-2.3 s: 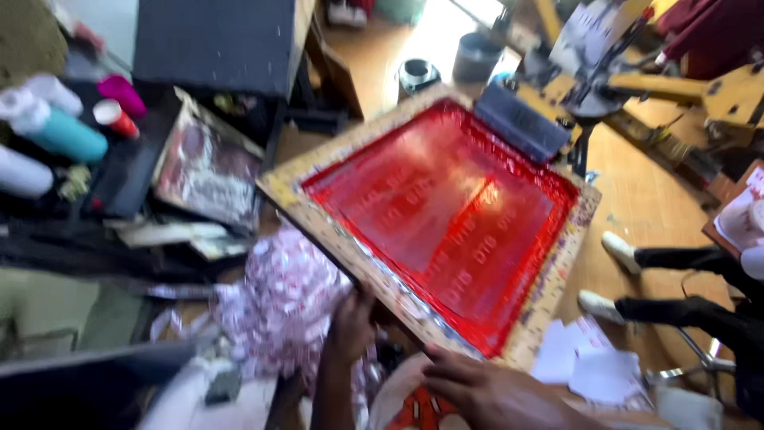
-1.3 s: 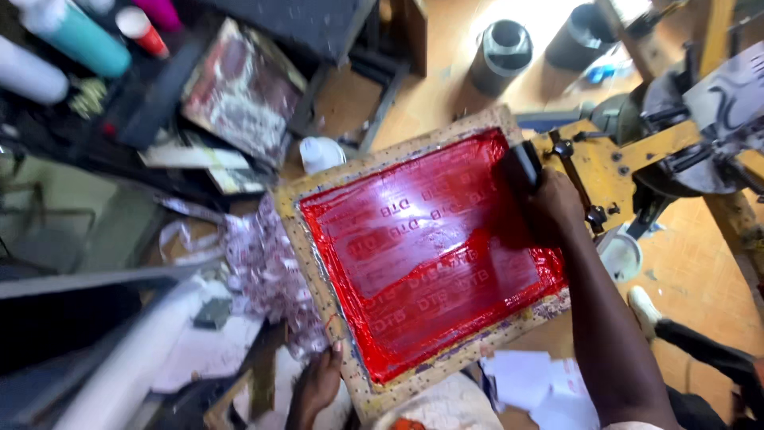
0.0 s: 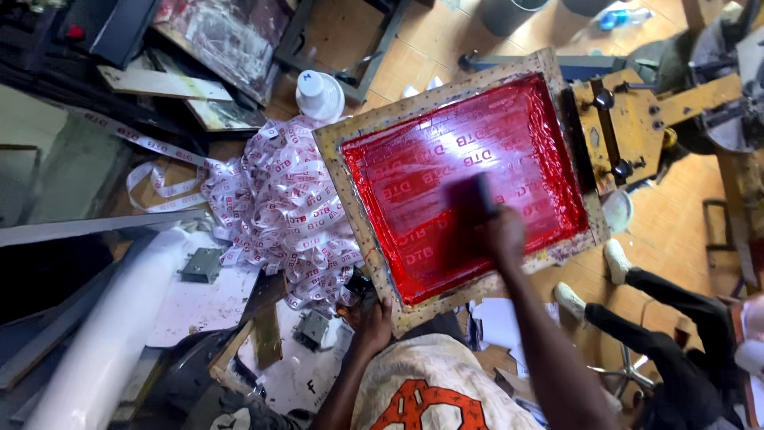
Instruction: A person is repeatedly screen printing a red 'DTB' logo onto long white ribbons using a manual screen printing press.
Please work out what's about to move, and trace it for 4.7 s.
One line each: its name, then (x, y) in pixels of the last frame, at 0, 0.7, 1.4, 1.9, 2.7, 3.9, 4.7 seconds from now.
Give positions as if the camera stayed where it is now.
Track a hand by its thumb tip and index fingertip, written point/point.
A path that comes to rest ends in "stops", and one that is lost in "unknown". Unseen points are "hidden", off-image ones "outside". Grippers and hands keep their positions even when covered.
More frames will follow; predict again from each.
dark squeegee: (480, 213) (503, 206) (519, 204) (379, 246) (531, 109) (533, 118) (363, 157)
left hand: (387, 297)/(388, 307) (395, 310)/(389, 302) (393, 306)/(386, 309) (388, 304)/(390, 307) (387, 293)/(388, 306) stops
right hand: (489, 227)/(494, 222) (509, 222)/(513, 215) (520, 214)/(527, 209) (385, 256)/(398, 252) (535, 128)/(544, 124) (542, 127)/(550, 121) (403, 186)/(409, 177)

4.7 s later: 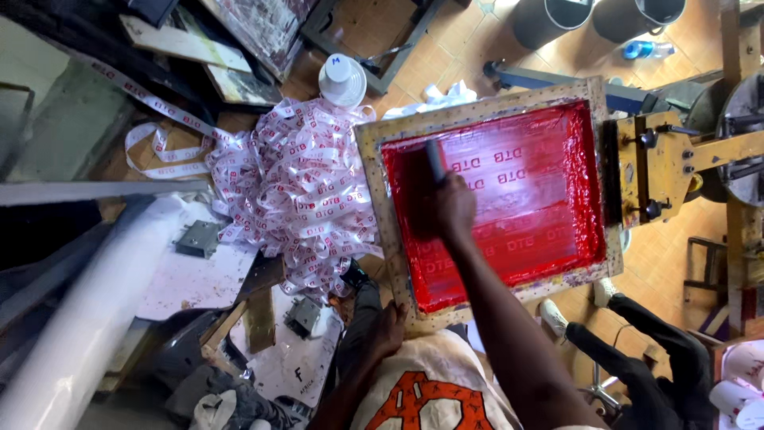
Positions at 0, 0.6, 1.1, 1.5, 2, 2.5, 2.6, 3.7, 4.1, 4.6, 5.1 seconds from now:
wooden printing screen with red ink: (495, 205) (493, 210) (505, 214) (513, 220) (624, 285) (750, 271) (748, 249) outside outside outside hidden
dark squeegee: (436, 179) (550, 208) (675, 192) outside outside outside outside hidden hidden hidden hidden
long white ribbon with DTB logos: hidden hidden hidden hidden hidden (484, 295) (484, 295) (506, 260) (576, 289) (467, 276) (443, 280)
left hand: (405, 303)/(405, 311) (403, 303)/(400, 308) (397, 308)/(396, 308) (401, 310)/(402, 324) (425, 379)/(435, 377) (440, 313)/(442, 317) (424, 298)/(427, 304) (400, 284)/(396, 285) (435, 292)/(430, 293) (269, 309)/(270, 308) (238, 321)/(239, 322)
right hand: (439, 198)/(445, 188) (530, 193)/(530, 183) (619, 184)/(630, 170) (569, 254)/(573, 243) outside outside (700, 411)/(715, 419) (585, 233)/(582, 232) (669, 273)/(671, 257) (592, 234)/(594, 237) (576, 231)/(576, 236)

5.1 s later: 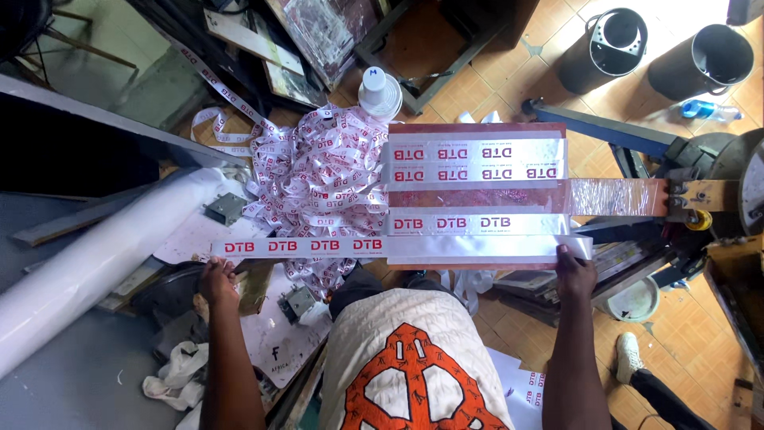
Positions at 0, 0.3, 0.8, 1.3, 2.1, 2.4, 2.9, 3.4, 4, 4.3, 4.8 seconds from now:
long white ribbon with DTB logos: (400, 248) (401, 248) (407, 248) (457, 247) (468, 248) stops
long white ribbon with DTB logos: (472, 223) (472, 223) (472, 223) (472, 223) (467, 225) (467, 225) (479, 222) (421, 231) (410, 227) (412, 227) (432, 228)
left hand: (216, 258)/(217, 259) (216, 254)/(217, 256) (233, 251)/(231, 253) (411, 267)/(412, 243) (370, 218)/(380, 230) (374, 234)/(374, 239) (370, 232)/(372, 238) (269, 244)/(275, 246) (256, 240)/(263, 241) (254, 240)/(263, 241) (308, 232)/(307, 230)
right hand: (563, 244)/(564, 251) (564, 244)/(565, 249) (566, 245)/(567, 253) (498, 269)/(508, 258) (571, 225)/(558, 219) (584, 227)/(586, 222) (664, 250)/(664, 230) (569, 227)/(573, 230) (555, 223)/(562, 235) (557, 224)/(563, 235) (553, 228)/(570, 238)

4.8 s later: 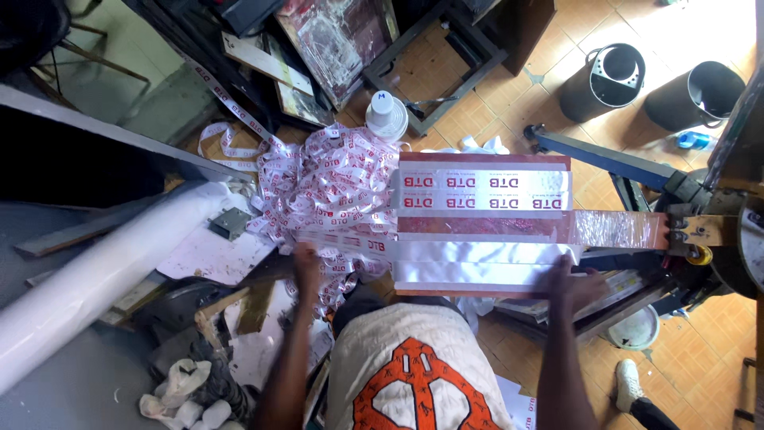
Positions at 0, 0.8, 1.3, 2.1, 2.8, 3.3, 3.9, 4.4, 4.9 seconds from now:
long white ribbon with DTB logos: (442, 251) (471, 262) stops
long white ribbon with DTB logos: (480, 203) (480, 206) (480, 198) (460, 208) (410, 212) (405, 212) (402, 217) (469, 209) (473, 215)
left hand: (318, 250)/(317, 248) (384, 206)/(390, 214) (398, 206)/(399, 209) (289, 219)/(291, 220) (224, 224)/(224, 224) (219, 222)/(221, 222) (233, 225)/(232, 222) (432, 234)/(432, 211) (379, 188)/(391, 201)
right hand: (561, 255)/(576, 265) (552, 242)/(555, 241) (533, 239)/(524, 243) (624, 212)/(621, 203) (560, 210)/(573, 212) (559, 208)/(572, 211) (560, 211)/(576, 214) (470, 236)/(479, 216) (507, 224)/(507, 217)

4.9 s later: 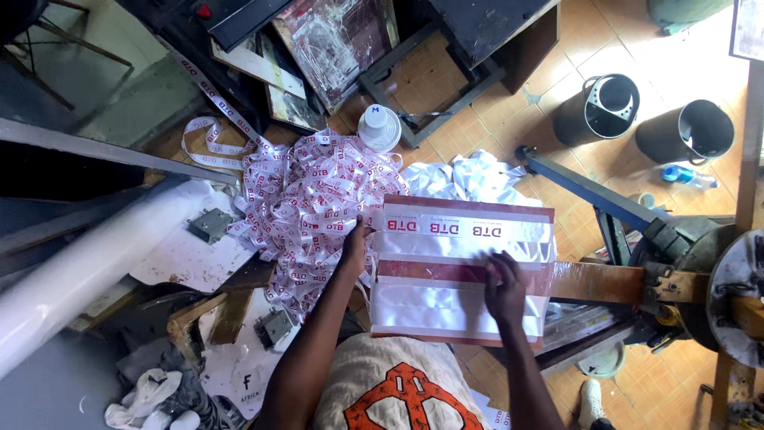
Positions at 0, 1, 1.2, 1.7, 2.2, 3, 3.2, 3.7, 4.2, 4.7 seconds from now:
long white ribbon with DTB logos: (460, 228) (445, 227) (428, 229) (399, 227) (399, 228) (470, 224) stops
left hand: (363, 216)/(375, 227) (334, 225)/(334, 229) (288, 231)/(291, 235) (238, 226)/(246, 225) (242, 225)/(249, 226) (396, 236)/(387, 217) (469, 270)/(464, 237) (485, 268)/(471, 240) outside (687, 419)/(714, 376)
right hand: (490, 266)/(490, 258) (571, 238)/(557, 227) (567, 240)/(567, 234) (540, 238)/(550, 241) (538, 239)/(549, 241) (523, 255)/(521, 246) (467, 261)/(484, 233) (521, 284)/(539, 269) outside (611, 361)/(658, 359)

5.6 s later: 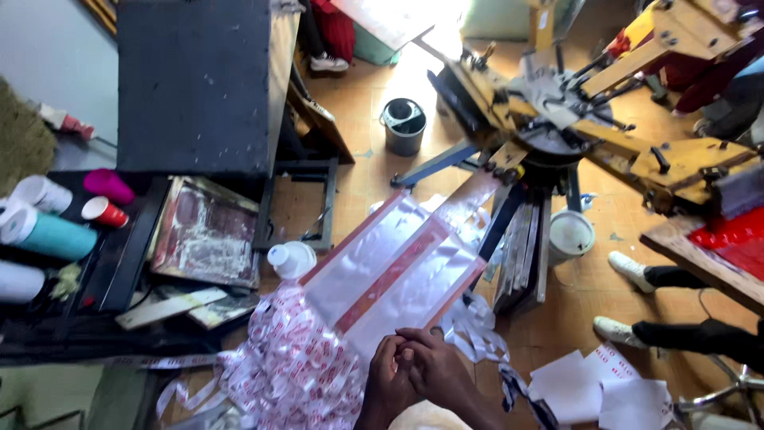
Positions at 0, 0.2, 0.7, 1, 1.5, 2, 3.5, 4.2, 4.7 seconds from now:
wooden printing screen with red ink: (722, 248) (722, 248) (722, 248) (722, 248) (418, 282) (379, 265) (383, 278) (391, 266) (381, 279)
dark squeegee: (738, 191) (738, 191) (738, 191) (738, 191) (738, 191) (738, 191) (462, 240) (341, 350) (468, 228)
left hand: (407, 350)/(409, 345) (389, 386)/(393, 385) outside outside outside/(397, 427) (352, 406)/(351, 399) (380, 406)/(384, 407) (389, 412)/(390, 411) (376, 398)/(385, 418)
right hand: (402, 356)/(394, 348) (386, 396)/(381, 383) outside unknown

